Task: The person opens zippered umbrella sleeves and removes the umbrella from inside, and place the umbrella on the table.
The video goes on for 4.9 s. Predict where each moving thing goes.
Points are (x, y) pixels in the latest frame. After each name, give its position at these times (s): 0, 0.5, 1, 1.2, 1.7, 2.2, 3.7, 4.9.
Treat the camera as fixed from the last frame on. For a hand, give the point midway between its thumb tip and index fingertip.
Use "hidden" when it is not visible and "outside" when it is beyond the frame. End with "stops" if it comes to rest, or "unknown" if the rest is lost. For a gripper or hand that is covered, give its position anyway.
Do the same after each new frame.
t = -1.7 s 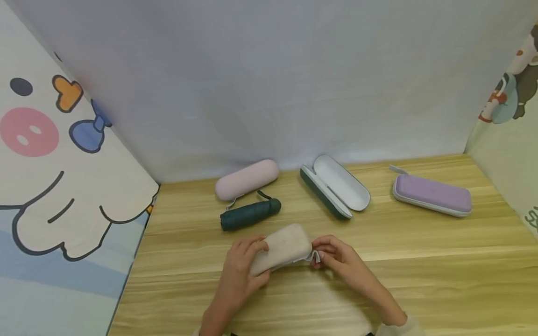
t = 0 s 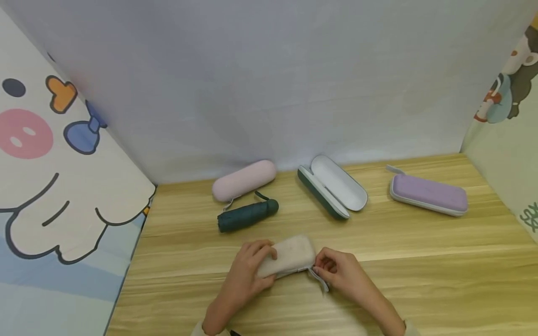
beige zippered umbrella case: (281, 258) (280, 259) (282, 261) (283, 261) (284, 265) (285, 268) (293, 274) (292, 268)
left hand: (272, 261) (275, 261) (275, 263) (275, 264) (275, 267) (277, 271) (276, 259) (301, 272)
right hand: (308, 264) (311, 261) (313, 257) (313, 255) (314, 254) (314, 247) (302, 254) (304, 258)

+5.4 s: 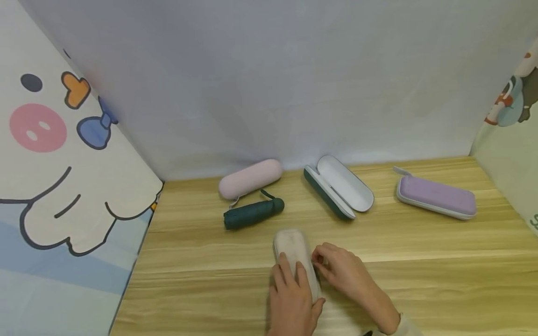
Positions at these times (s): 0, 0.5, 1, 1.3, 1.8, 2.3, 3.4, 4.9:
right hand: (308, 258) (309, 259) (310, 260) (311, 259) (312, 253) (312, 245) (316, 231) (323, 235)

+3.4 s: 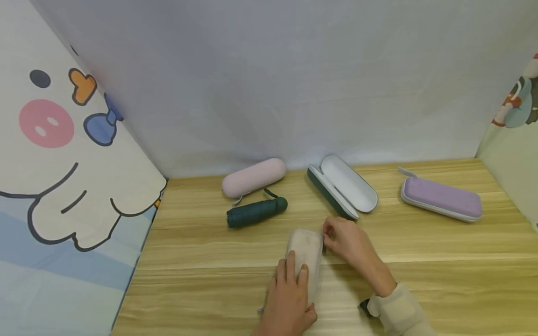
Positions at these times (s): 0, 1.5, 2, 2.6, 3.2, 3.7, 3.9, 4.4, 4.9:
left hand: (303, 279) (287, 272) (284, 270) (282, 267) (275, 259) (271, 241) (274, 236) (285, 232) (289, 233)
right hand: (319, 231) (326, 235) (325, 237) (325, 239) (330, 249) (329, 261) (328, 263) (322, 272) (319, 276)

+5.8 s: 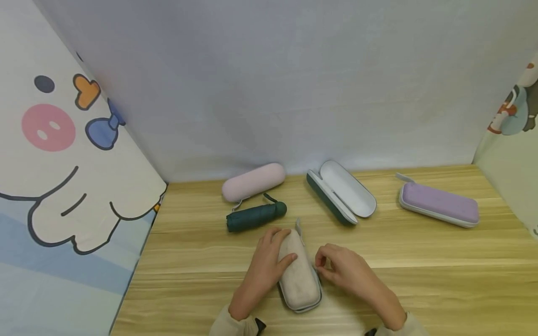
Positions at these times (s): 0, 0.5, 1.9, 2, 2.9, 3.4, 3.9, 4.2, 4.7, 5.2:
beige zippered umbrella case: (298, 271) (297, 270) (300, 272) (301, 272) (299, 278) (307, 275) (314, 270) (312, 274) (311, 277) (312, 279)
cream folded umbrella: hidden hidden hidden hidden hidden (293, 281) (299, 283) (303, 291) stops
left hand: (288, 238) (289, 238) (288, 241) (287, 241) (279, 246) (285, 253) (289, 267) (298, 278) (301, 284) (301, 287)
right hand: (312, 262) (309, 254) (298, 259) (298, 263) (298, 275) (317, 262) (328, 248) stops

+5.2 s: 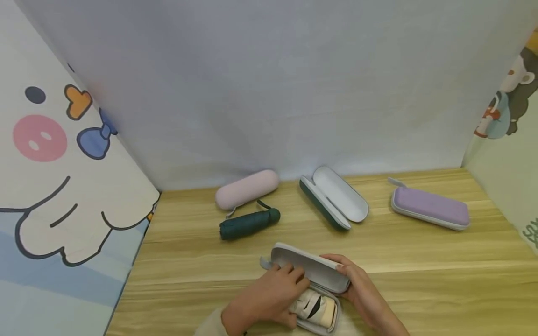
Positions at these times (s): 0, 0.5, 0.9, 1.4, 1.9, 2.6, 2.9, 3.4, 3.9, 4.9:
beige zippered umbrella case: (306, 285) (314, 286) (323, 287) (334, 290) (334, 276) (324, 247) (313, 235) (309, 224) (311, 225) (318, 224)
cream folded umbrella: (298, 301) (294, 291) (271, 261) (250, 244) (248, 247) stops
left hand: (295, 293) (292, 283) (272, 255) (253, 239) (251, 242) (244, 213) (237, 193) (240, 188) stops
right hand: (321, 253) (328, 254) (339, 255) (351, 259) (355, 248) (345, 233) (332, 225) (323, 220) (329, 223) (340, 224)

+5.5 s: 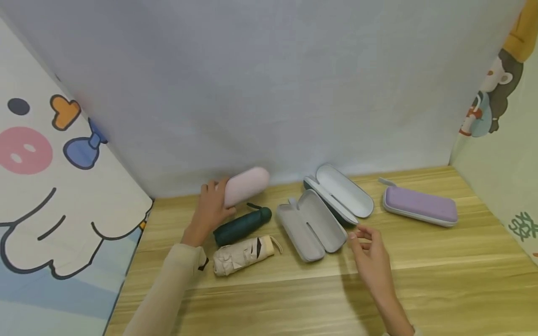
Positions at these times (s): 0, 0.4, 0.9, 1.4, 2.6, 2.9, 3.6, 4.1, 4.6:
pink zippered umbrella case: (236, 190) (250, 205) (273, 232) (292, 257) (324, 256) (325, 257) (319, 275) (317, 302) (312, 307)
left hand: (232, 191) (242, 203) (263, 228) (279, 249) (281, 245) (282, 248) (278, 267) (281, 279) (278, 281)
right hand: (347, 225) (341, 227) (325, 230) (304, 250) (331, 251) (333, 252) (326, 272) (318, 293) (311, 299)

